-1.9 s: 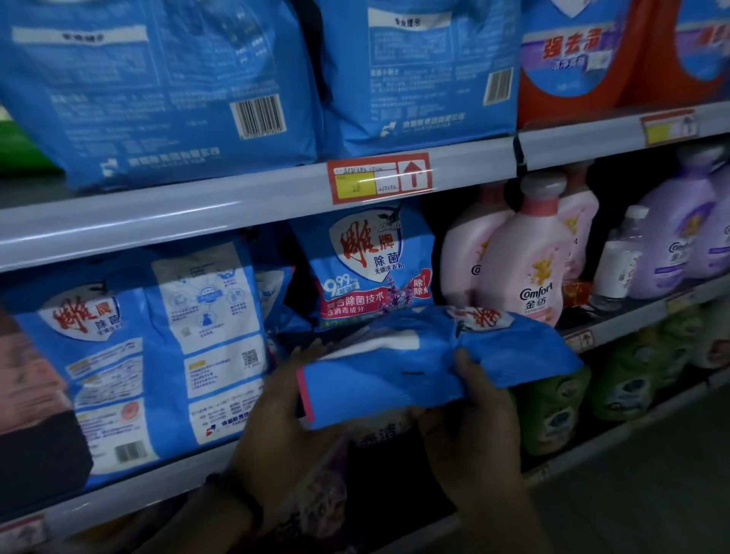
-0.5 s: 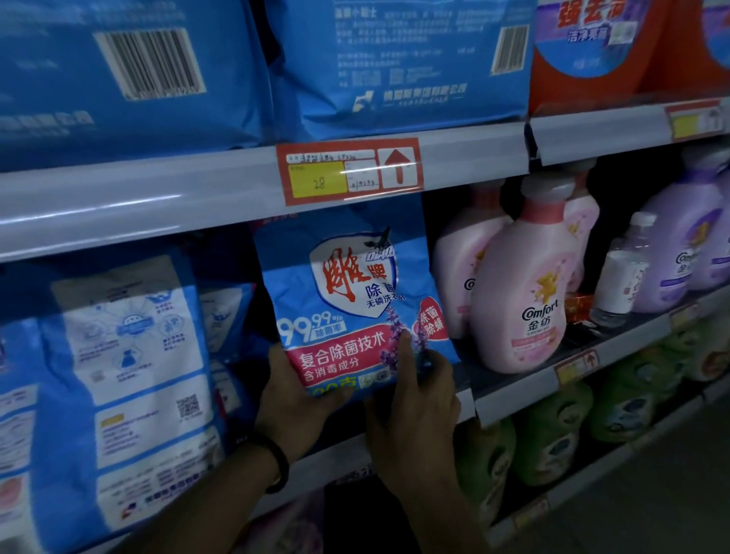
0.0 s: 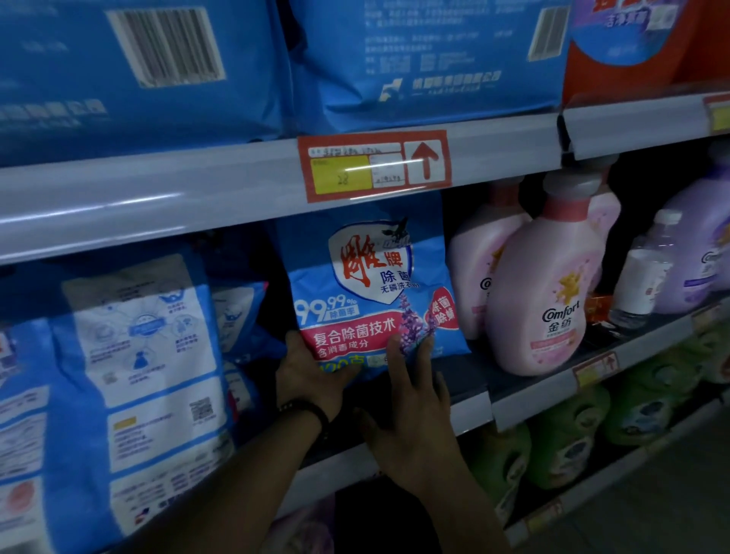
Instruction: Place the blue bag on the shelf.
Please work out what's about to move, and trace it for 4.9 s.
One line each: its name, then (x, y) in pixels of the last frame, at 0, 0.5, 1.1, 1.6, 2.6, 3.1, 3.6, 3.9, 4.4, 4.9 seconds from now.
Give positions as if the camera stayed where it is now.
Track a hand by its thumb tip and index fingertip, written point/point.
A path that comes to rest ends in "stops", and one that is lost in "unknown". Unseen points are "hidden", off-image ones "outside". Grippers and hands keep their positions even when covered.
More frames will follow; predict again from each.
blue detergent powder bag: (108, 400) (89, 407) (15, 426) outside outside stops
blue detergent powder bag: (242, 337) (242, 337) (242, 337) (165, 371) (69, 432) outside outside outside outside outside
left hand: (361, 369)/(318, 344) (264, 448)/(286, 394) (99, 523)/(132, 463) outside outside outside unknown
right hand: (356, 409)/(396, 334) (278, 408)/(275, 378) (118, 496)/(103, 431) (181, 430)/(222, 388) outside outside outside outside unknown

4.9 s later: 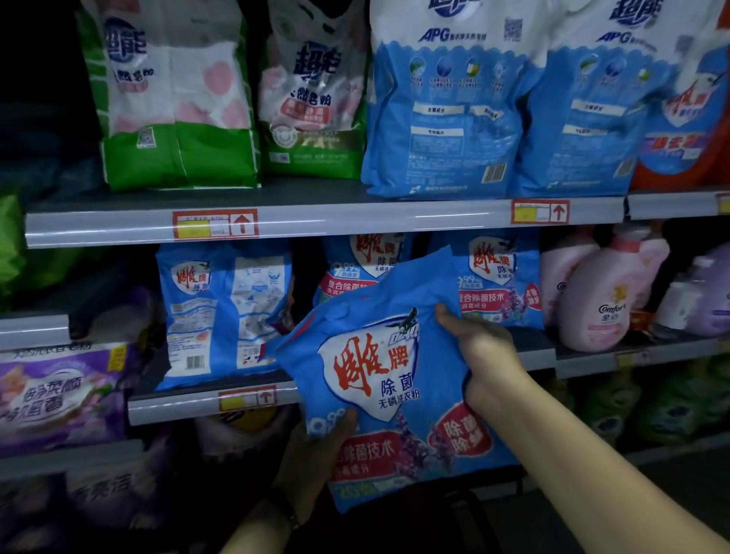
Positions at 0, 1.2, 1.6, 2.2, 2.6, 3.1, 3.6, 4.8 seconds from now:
blue detergent powder bag: (225, 311) (225, 311) (225, 311) (225, 311) (225, 311) (225, 311) (224, 310) (309, 345)
blue detergent powder bag: (388, 377) (378, 294) (374, 283) (373, 277) (373, 277) (371, 266) stops
left hand: (357, 416)/(349, 389) (354, 338)/(339, 316) (349, 321)/(337, 314) (361, 332)/(352, 329) (356, 339)/(350, 329) (249, 386)/(234, 349) (237, 396)/(220, 348) (283, 400)/(253, 383)
right hand: (431, 304)/(430, 313) (418, 321)/(421, 311) (404, 318)/(428, 311) (394, 335)/(397, 323) (391, 339)/(397, 321) (306, 362)/(316, 349) (237, 344)/(274, 338) (285, 345)/(287, 344)

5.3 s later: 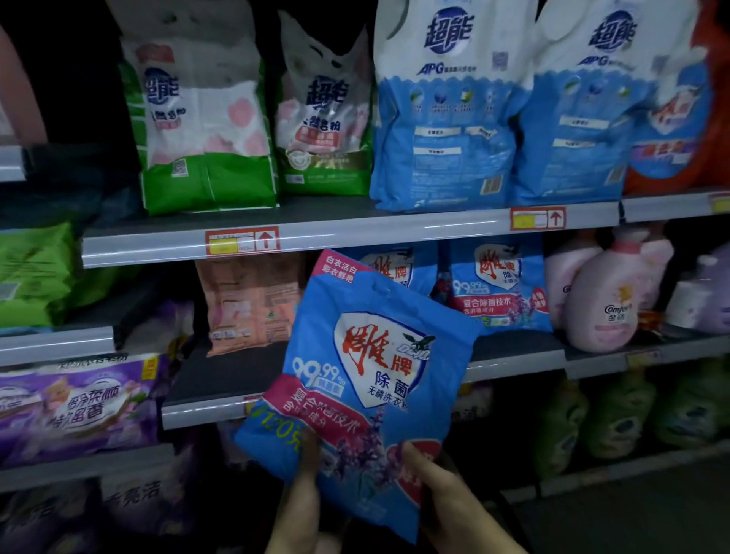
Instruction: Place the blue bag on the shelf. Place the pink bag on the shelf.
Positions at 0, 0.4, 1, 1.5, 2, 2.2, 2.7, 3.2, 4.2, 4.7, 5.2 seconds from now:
blue detergent powder bag: (365, 388) (383, 381) (388, 362) (396, 298) (389, 299) (391, 298) stops
pink detergent bag: (251, 303) (251, 303) (251, 303) (251, 303) (251, 303) (251, 303) (251, 303) (251, 302) (272, 311) (240, 315) (211, 366)
left hand: (311, 421)/(358, 427) (322, 418)/(322, 407) (356, 422)/(357, 390) (377, 343)/(368, 326) (375, 350)/(358, 335) (370, 348)/(356, 333) (274, 400)/(253, 368) (255, 394)/(256, 368) (248, 366)/(248, 363) (266, 377)/(248, 360) (186, 402)/(201, 396)
right hand: (384, 447)/(385, 427) (416, 433)/(414, 407) (427, 425)/(420, 393) (427, 336)/(430, 309) (425, 337)/(432, 324) (425, 337)/(452, 322) (352, 369)/(359, 364) (285, 333)/(300, 327) (278, 343)/(295, 331) (241, 380)/(253, 369) (295, 383)/(290, 368)

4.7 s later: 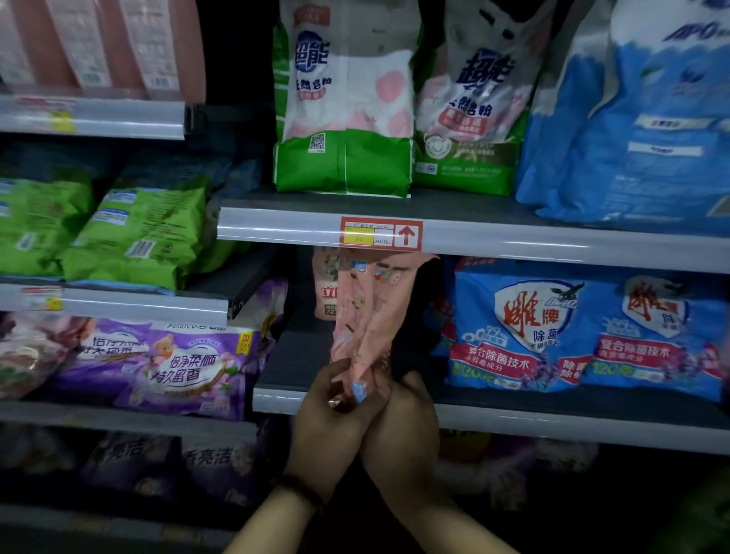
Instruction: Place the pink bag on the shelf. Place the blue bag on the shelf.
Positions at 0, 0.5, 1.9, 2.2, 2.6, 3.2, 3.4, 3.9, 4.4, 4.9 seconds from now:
pink detergent bag: (371, 320) (340, 376) (353, 319) (356, 298) (355, 285) (361, 286) (387, 295) (387, 295) (387, 295) hidden
blue and white APG pouch: (650, 109) (650, 109) (650, 109) (650, 109) (650, 109) (650, 109) (650, 109) (650, 109) (630, 122) (613, 137)
left hand: (387, 396)/(363, 369) (302, 407)/(309, 397) (328, 385)/(314, 355) (333, 349)/(319, 320) (333, 329)/(324, 294) (328, 348)/(310, 324) (357, 360)/(355, 347) (464, 357)/(471, 361) (683, 164)/(631, 135) (650, 145)/(609, 90)
right hand: (354, 391)/(363, 378) (416, 409)/(413, 391) (393, 369)/(402, 351) (389, 343)/(396, 328) (384, 324)/(392, 313) (393, 340)/(400, 335) (391, 341)/(393, 340) (505, 339)/(509, 337) outside outside

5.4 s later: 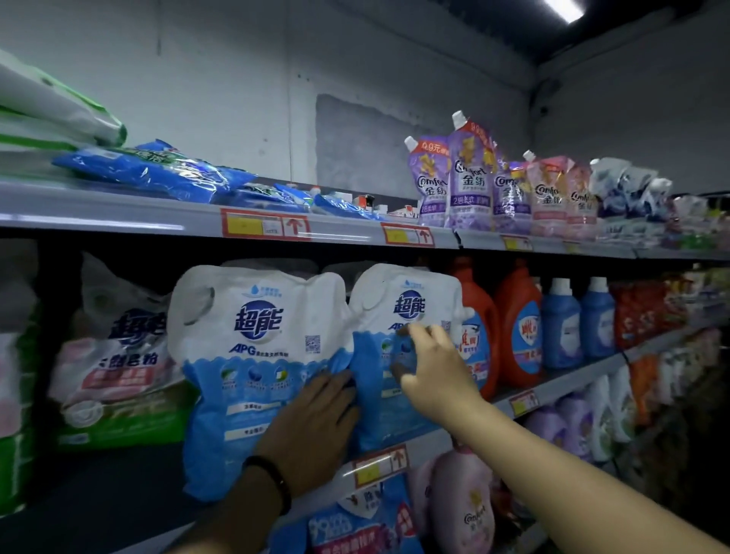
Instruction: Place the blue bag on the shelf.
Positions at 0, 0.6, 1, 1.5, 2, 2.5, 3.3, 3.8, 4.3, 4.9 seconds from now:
blue and white APG pouch: (405, 348) (411, 346) (453, 376) (433, 368) (488, 378) (486, 424) (428, 357) (401, 352) stops
blue and white APG pouch: (260, 377) (252, 380) (254, 377) (258, 378) (259, 376) (259, 376) (259, 376) (259, 376) (259, 376) (194, 384)
left hand: (349, 436)/(346, 406) (343, 429)/(345, 414) (343, 429)/(343, 418) (347, 434)/(349, 422) (392, 401)/(463, 422) (487, 516)/(461, 442) (426, 430)/(405, 368) (402, 400)/(372, 352) (388, 396)/(361, 347) (309, 441)/(311, 388)
right hand: (397, 368)/(401, 336) (357, 384)/(374, 358) (394, 387)/(404, 394) (458, 349)/(484, 340) (536, 328)/(618, 301) (584, 423)/(563, 371) (466, 428)/(469, 373) (425, 406)/(427, 362) (425, 396)/(450, 373) (285, 409)/(285, 396)

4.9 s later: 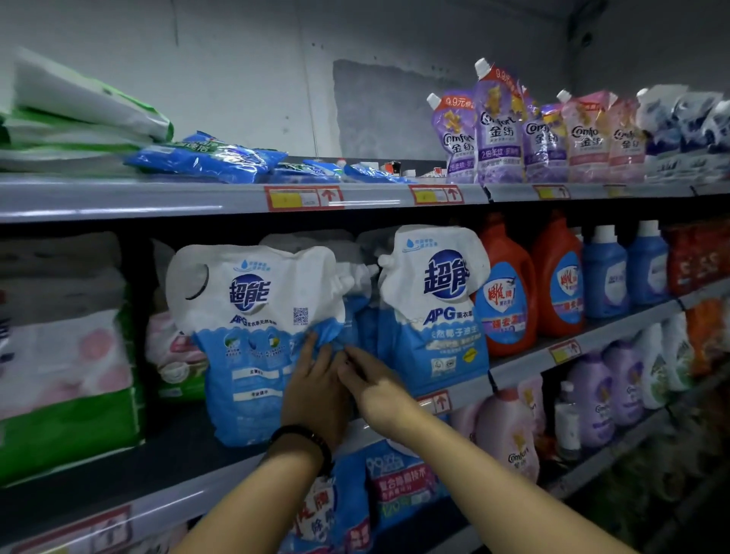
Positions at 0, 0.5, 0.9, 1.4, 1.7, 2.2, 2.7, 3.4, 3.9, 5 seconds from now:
blue and white APG pouch: (260, 340) (146, 357) (158, 352) (160, 351) (159, 353) (158, 353) (158, 351) (159, 351) (158, 349) (166, 356)
blue and white APG pouch: (336, 257) (336, 257) (302, 305) (313, 315) (340, 322) (305, 337) (308, 323) (309, 325) (304, 316) (305, 315)
left hand: (361, 385)/(358, 341) (252, 418)/(245, 407) (262, 412)/(253, 404) (264, 409)/(255, 401) (264, 407)/(253, 398) (262, 407)/(253, 399) (263, 407)/(253, 397) (263, 405)/(254, 397) (262, 406)/(253, 396) (217, 439)/(181, 399)
right hand: (338, 358)/(336, 349) (272, 379)/(278, 356) (283, 369)/(266, 319) (279, 361)/(287, 358) (297, 371)/(305, 363) (333, 362)/(332, 360) (280, 387)/(342, 344) (323, 372)/(355, 330) (304, 393)/(310, 334) (213, 344)/(227, 362)

